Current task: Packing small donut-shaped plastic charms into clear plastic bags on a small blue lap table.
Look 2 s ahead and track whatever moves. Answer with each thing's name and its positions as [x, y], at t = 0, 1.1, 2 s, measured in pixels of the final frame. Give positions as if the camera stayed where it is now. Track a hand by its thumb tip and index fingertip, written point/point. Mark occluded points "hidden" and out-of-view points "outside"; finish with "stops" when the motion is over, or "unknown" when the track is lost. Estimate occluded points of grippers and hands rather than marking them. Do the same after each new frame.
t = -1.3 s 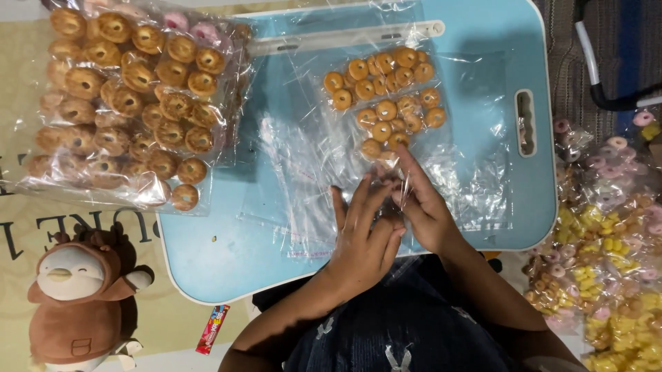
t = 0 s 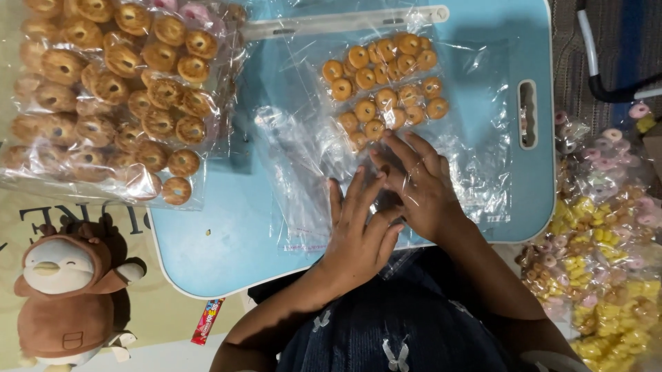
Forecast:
clear plastic bag partly filled with small orange donut charms: [389, 124] [398, 128] [414, 135]
left hand: [404, 220]/[398, 212] [388, 219]/[404, 188] [407, 230]/[392, 206]
right hand: [386, 181]/[372, 153] [505, 287]/[491, 243] [407, 241]/[416, 176]

